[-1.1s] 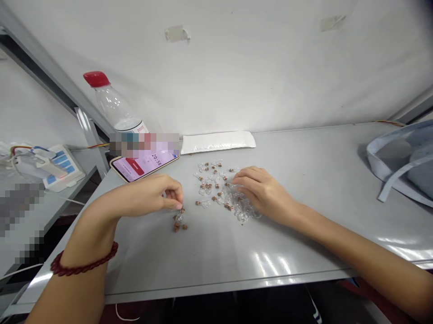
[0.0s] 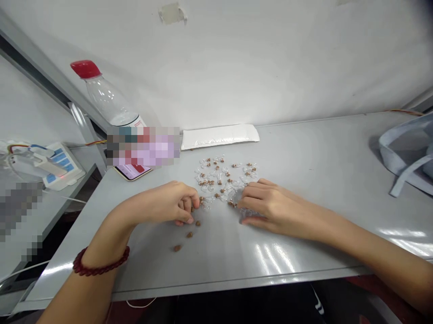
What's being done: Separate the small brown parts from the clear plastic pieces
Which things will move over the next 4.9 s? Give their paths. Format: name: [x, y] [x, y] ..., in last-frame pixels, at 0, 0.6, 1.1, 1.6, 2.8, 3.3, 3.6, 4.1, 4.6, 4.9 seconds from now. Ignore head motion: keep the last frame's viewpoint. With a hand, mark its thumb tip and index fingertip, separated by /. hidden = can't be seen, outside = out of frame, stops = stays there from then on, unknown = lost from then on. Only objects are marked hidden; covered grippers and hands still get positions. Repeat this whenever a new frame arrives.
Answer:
brown part with clear plastic: [190, 234] [190, 234] [190, 234] [190, 234] [190, 234] [186, 233] [190, 228] [233, 199] [239, 195] [239, 195]
left hand: [192, 219]/[195, 215] [211, 207]/[208, 209] [237, 199]/[230, 203] [239, 194]/[232, 197] [218, 177]/[212, 172] [185, 241]/[181, 242] [188, 233]/[187, 237] [226, 197]/[222, 203] [231, 197]/[233, 199] [231, 196]/[232, 198]
right hand: [242, 219]/[245, 214] [240, 206]/[228, 194] [236, 205]/[230, 176] [237, 203]/[232, 178] [255, 194]/[254, 197] [256, 205]/[254, 207] [256, 203]/[258, 207] [241, 204]/[238, 199] [241, 196]/[240, 196] [242, 200]/[243, 199]

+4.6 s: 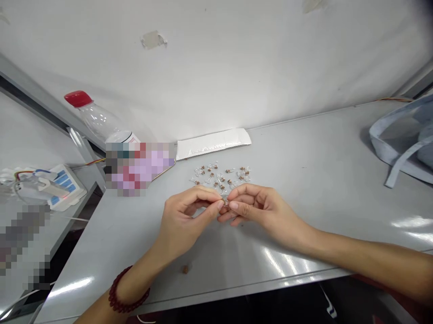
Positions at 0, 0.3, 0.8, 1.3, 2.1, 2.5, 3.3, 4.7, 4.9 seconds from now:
brown part with clear plastic: [192, 236] [192, 236] [192, 236] [192, 236] [192, 237] [190, 217] [222, 212] [182, 247] [182, 247]
left hand: [221, 204]/[222, 207] [222, 203]/[222, 205] [234, 217]/[228, 204] [218, 202]/[214, 196] [189, 243]/[190, 240] [185, 212]/[185, 217] [215, 217]/[219, 211] [206, 229]/[201, 225] [180, 262]/[178, 252]
right hand: [229, 203]/[229, 203] [230, 207]/[232, 205] [227, 211]/[236, 210] [240, 187]/[241, 185] [263, 212]/[262, 211] [267, 207]/[269, 209] [227, 219]/[224, 211] [233, 204]/[226, 208] [242, 189]/[233, 192]

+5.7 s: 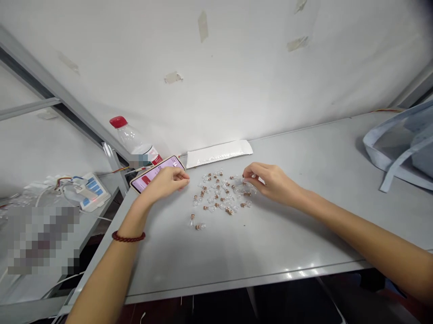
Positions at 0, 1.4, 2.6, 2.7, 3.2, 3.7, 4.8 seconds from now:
brown part with clear plastic: [198, 227] [197, 245] [228, 212] [229, 212] hidden hidden hidden
left hand: [189, 182]/[188, 184] [200, 244]/[197, 232] [226, 209]/[228, 214] [228, 208]/[230, 214] [215, 214]/[216, 216] [198, 234]/[195, 229] [227, 215]/[219, 214]
right hand: [250, 177]/[248, 181] [246, 184]/[242, 186] [231, 217]/[231, 213] [230, 216]/[232, 213] [236, 214]/[235, 217] [234, 214]/[236, 213] [232, 204]/[230, 201]

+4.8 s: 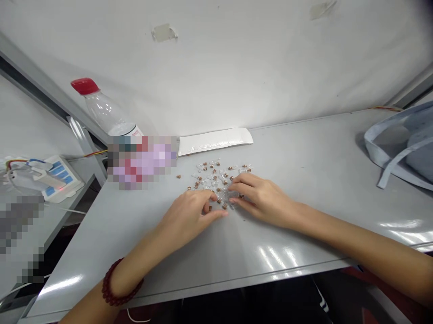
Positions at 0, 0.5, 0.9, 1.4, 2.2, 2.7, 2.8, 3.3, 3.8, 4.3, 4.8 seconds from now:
left hand: [227, 210]/[216, 208] [221, 206]/[218, 205] [222, 207]/[217, 211] [221, 210]/[219, 214] [219, 213]/[218, 210] [222, 210]/[221, 214] [221, 209]/[218, 213] [225, 205]/[218, 207] [226, 205]/[219, 226] [215, 201]/[208, 207] [243, 227]/[224, 207]
right hand: [232, 199]/[229, 194] [232, 207]/[216, 199] [231, 205]/[218, 200] [230, 206]/[219, 204] [232, 200]/[223, 199] [247, 177]/[238, 170] [253, 179]/[246, 175] [258, 187]/[253, 189] [243, 204]/[239, 206] [246, 180]/[246, 178] [247, 177]/[242, 177]

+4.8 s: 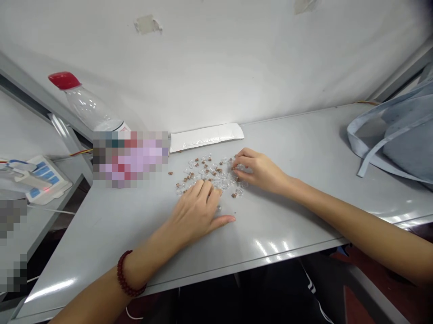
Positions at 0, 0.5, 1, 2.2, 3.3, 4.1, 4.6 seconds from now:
left hand: [234, 218]/[216, 200] [220, 193]/[214, 212] [201, 184]/[198, 204] [212, 206]/[212, 205] [222, 209]/[217, 225] [210, 202]/[212, 206] [192, 178]/[189, 191]
right hand: [237, 170]/[233, 170] [226, 197]/[219, 197] [237, 196]/[240, 201] [221, 207]/[228, 203] [223, 205]/[228, 210] [213, 205]/[219, 206] [232, 181]/[230, 179]

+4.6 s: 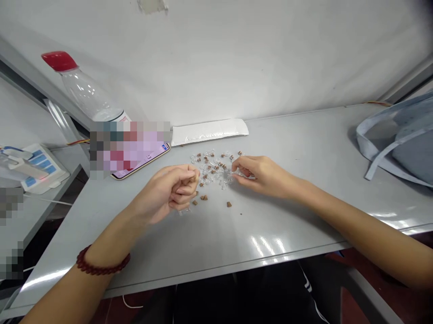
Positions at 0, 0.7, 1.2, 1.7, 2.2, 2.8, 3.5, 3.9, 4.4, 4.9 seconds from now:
clear plastic piece: hidden [238, 165] [223, 188] [242, 205] [262, 223] stops
clear plastic piece: hidden hidden hidden hidden hidden hidden hidden [247, 154] [222, 187] [185, 216]
left hand: [196, 173]/[191, 186] [210, 178]/[207, 193] [221, 185]/[210, 205] [204, 178]/[203, 188] [210, 180]/[209, 195] [224, 184]/[223, 204] [196, 185]/[197, 200] [206, 171]/[203, 192] [221, 181]/[205, 206] [166, 157]/[166, 159]
right hand: [236, 178]/[234, 176] [242, 168]/[238, 164] [224, 194]/[220, 195] [241, 169]/[234, 161] [247, 176]/[238, 176] [230, 190]/[230, 194] [252, 164]/[243, 163] [251, 155]/[248, 154] [221, 199]/[215, 196] [243, 167]/[238, 166]

